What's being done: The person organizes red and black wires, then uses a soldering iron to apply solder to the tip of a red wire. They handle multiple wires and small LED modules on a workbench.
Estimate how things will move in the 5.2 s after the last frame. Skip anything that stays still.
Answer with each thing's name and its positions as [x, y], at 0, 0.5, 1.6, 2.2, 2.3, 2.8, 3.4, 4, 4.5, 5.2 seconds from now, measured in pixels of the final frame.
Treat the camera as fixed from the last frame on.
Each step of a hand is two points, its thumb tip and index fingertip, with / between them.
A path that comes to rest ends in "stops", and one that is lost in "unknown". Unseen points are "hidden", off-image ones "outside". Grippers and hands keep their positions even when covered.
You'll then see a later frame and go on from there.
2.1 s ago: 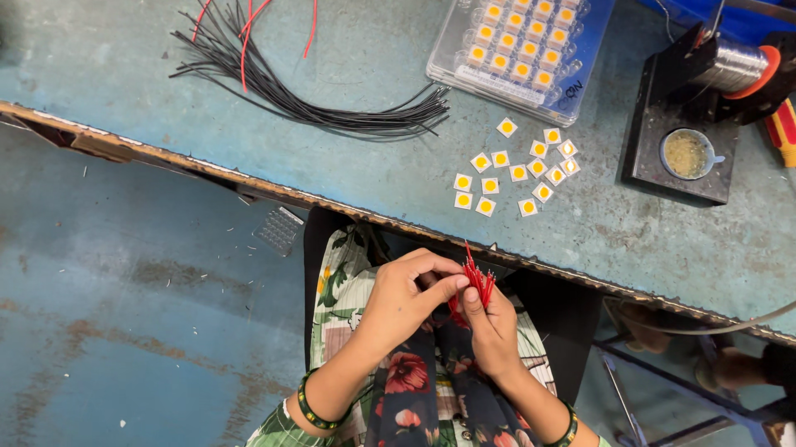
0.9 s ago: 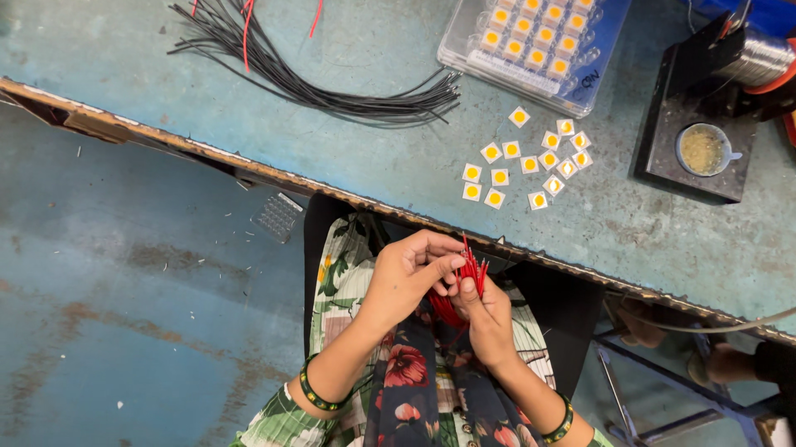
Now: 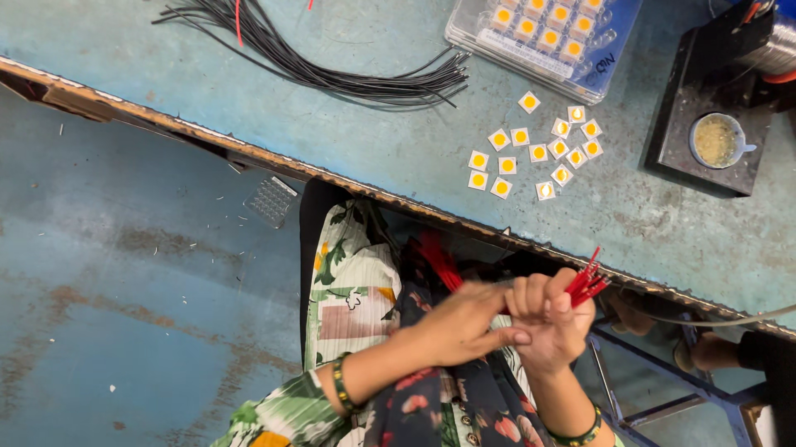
bundle of red wires: [541, 304] [558, 351] [537, 319] [489, 324] [486, 327] [487, 328] [522, 346] [525, 342] [518, 331] [526, 324]
left hand: [520, 332]/[513, 288] [506, 367]/[497, 356] [422, 297]/[415, 298] [505, 345]/[499, 278] [518, 371]/[509, 294] [486, 338]/[467, 331] [524, 361]/[498, 361] [523, 359]/[518, 362] [519, 347]/[515, 355] [526, 342]/[519, 346]
right hand: [570, 299]/[552, 307] [697, 336]/[662, 364] [700, 293]/[662, 328] [568, 289]/[540, 319] [566, 288]/[535, 316] [601, 262]/[581, 306] [715, 354]/[563, 259] [684, 285]/[581, 238] [579, 291]/[573, 281] [595, 298]/[597, 299]

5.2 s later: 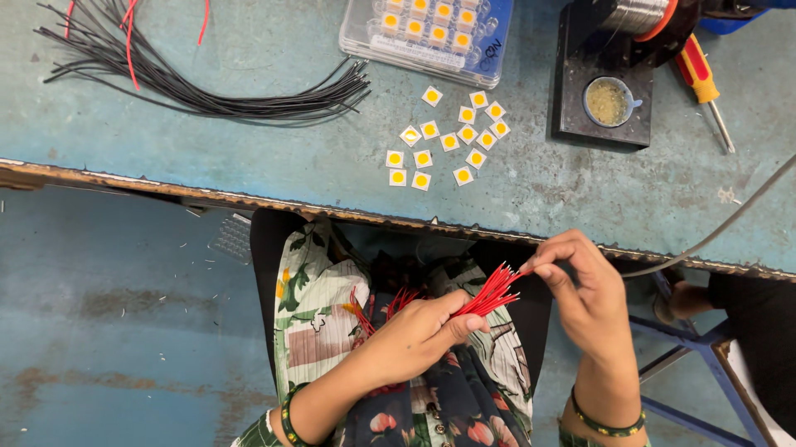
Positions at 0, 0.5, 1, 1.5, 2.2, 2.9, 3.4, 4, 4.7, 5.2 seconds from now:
bundle of red wires: [478, 304] [482, 302] [489, 308] [490, 309] [472, 303] [465, 287] [466, 285] [469, 290] [472, 293] [476, 297]
left hand: [477, 321]/[476, 327] [484, 316]/[482, 325] [489, 323]/[491, 331] [494, 325]/[493, 330] [480, 316]/[477, 313] [464, 302]/[462, 305] [466, 298]/[455, 300] [471, 305]/[457, 297] [470, 305]/[465, 301] [478, 310]/[462, 314]
right hand: [537, 267]/[538, 267] [535, 283]/[536, 275] [655, 286]/[511, 193] [645, 277]/[502, 189] [605, 249]/[540, 207] [490, 299]/[490, 294] [487, 295]/[500, 272] [487, 300]/[492, 286] [511, 277]/[511, 271] [605, 274]/[488, 189]

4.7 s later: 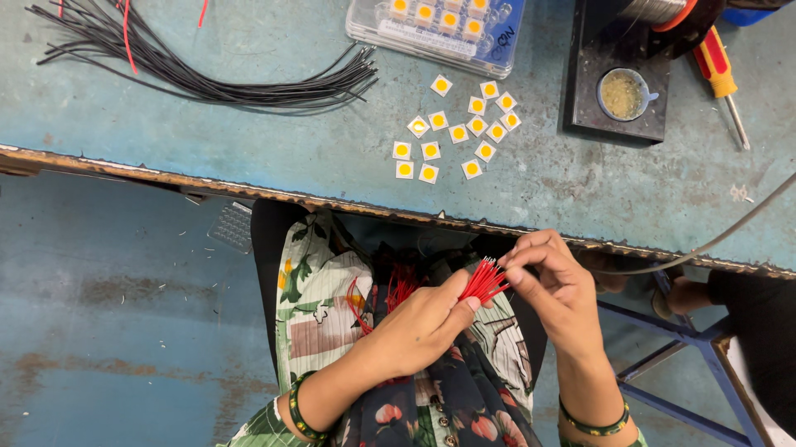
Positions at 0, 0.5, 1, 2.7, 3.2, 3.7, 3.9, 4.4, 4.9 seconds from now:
bundle of red wires: [476, 288] [480, 292] [489, 310] [454, 282] [455, 285] [444, 275] [435, 274] [433, 272] [417, 273]
left hand: [475, 301]/[470, 297] [483, 306]/[466, 310] [485, 319]/[494, 334] [464, 292]/[464, 296] [464, 292]/[463, 304] [451, 284]/[453, 294] [442, 283]/[445, 293] [437, 283]/[441, 290] [419, 288]/[427, 290]
right hand: [517, 273]/[517, 267] [618, 273]/[496, 183] [623, 288]/[470, 215] unknown

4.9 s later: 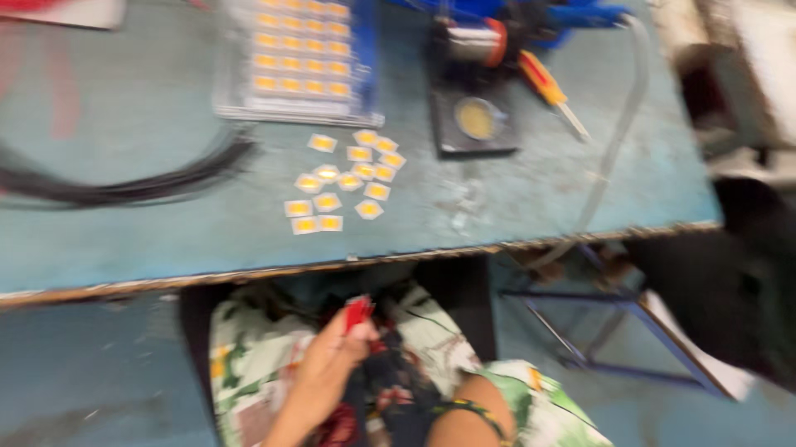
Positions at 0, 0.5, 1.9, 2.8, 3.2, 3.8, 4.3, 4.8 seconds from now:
bundle of red wires: [356, 315] [392, 333] [363, 294] [376, 307] [367, 310] [362, 314] [360, 320] [354, 327]
left hand: [360, 330]/[371, 330] [398, 340]/[403, 347] [380, 303]/[376, 299] [349, 293]/[344, 282] [334, 301]/[328, 289] [336, 300]/[335, 297] [337, 313]/[332, 307] [316, 308]/[322, 307]
right hand: outside [500, 319]/[398, 257] [388, 312]/[372, 283] [401, 309]/[382, 321] [393, 311]/[377, 325] [385, 316]/[373, 329] [384, 319]/[371, 333] [376, 331]/[367, 346]

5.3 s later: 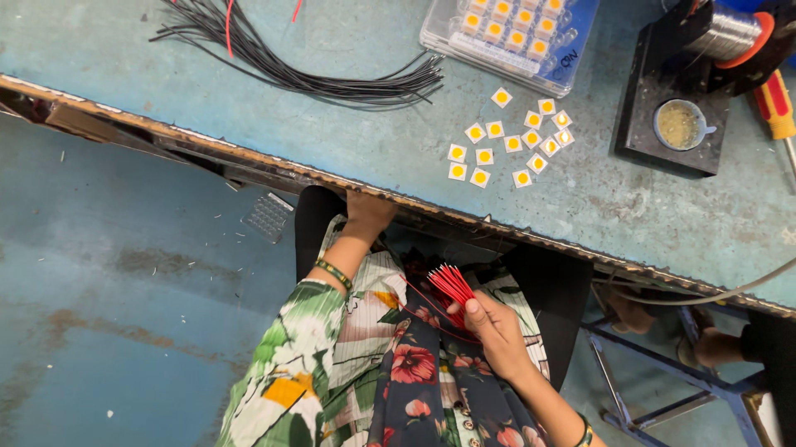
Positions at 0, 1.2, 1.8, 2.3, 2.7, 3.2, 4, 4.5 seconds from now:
bundle of red wires: [454, 289] [447, 288] [458, 289] [465, 301] [503, 285] [778, 296] [775, 268] [792, 265]
left hand: [401, 192]/[391, 173] [453, 238]/[485, 250] [448, 294]/[462, 259] [454, 289]/[456, 283] [481, 268]/[491, 258] [411, 213]/[417, 203] [390, 180]/[389, 172] [391, 181]/[390, 173]
right hand: [471, 303]/[454, 313] [463, 296]/[446, 312] [470, 296]/[457, 316] [474, 300]/[459, 314] [512, 280]/[509, 270] [725, 183]/[722, 185] [697, 134]/[724, 149] [706, 127]/[738, 142]

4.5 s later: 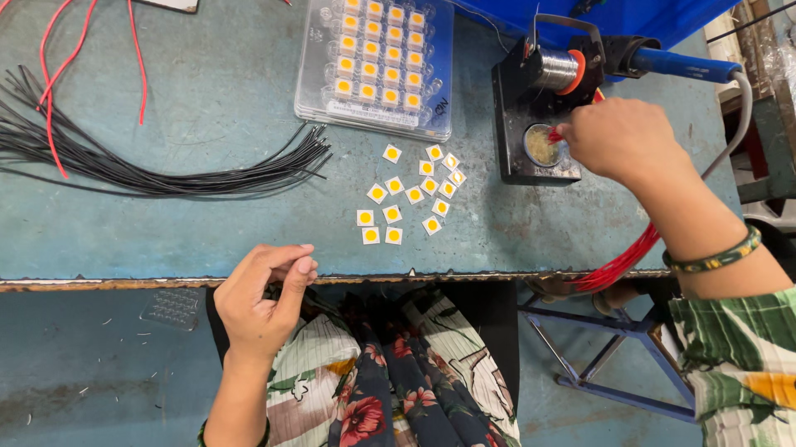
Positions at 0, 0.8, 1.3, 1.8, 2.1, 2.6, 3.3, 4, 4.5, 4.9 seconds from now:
bundle of red wires: [650, 231] [637, 245] [642, 231] [652, 223] [651, 211] [647, 203] [661, 191] [500, 285] [517, 276] [494, 280]
left hand: [306, 256]/[304, 247] [305, 256]/[303, 249] [308, 256]/[304, 249] [309, 255]/[307, 247] [310, 255]/[308, 247] [311, 254]/[309, 247] [319, 245]/[316, 238] [491, 338]/[464, 285] [461, 331]/[454, 284] [398, 308]/[381, 269]
right hand: [562, 134]/[587, 141] [565, 141]/[587, 150] [572, 137]/[585, 148] [563, 143]/[573, 145] [553, 136]/[572, 154] [568, 132]/[572, 158] [621, 95]/[612, 133] [568, 189]/[547, 235] [630, 183]/[626, 210] [577, 199]/[564, 239]

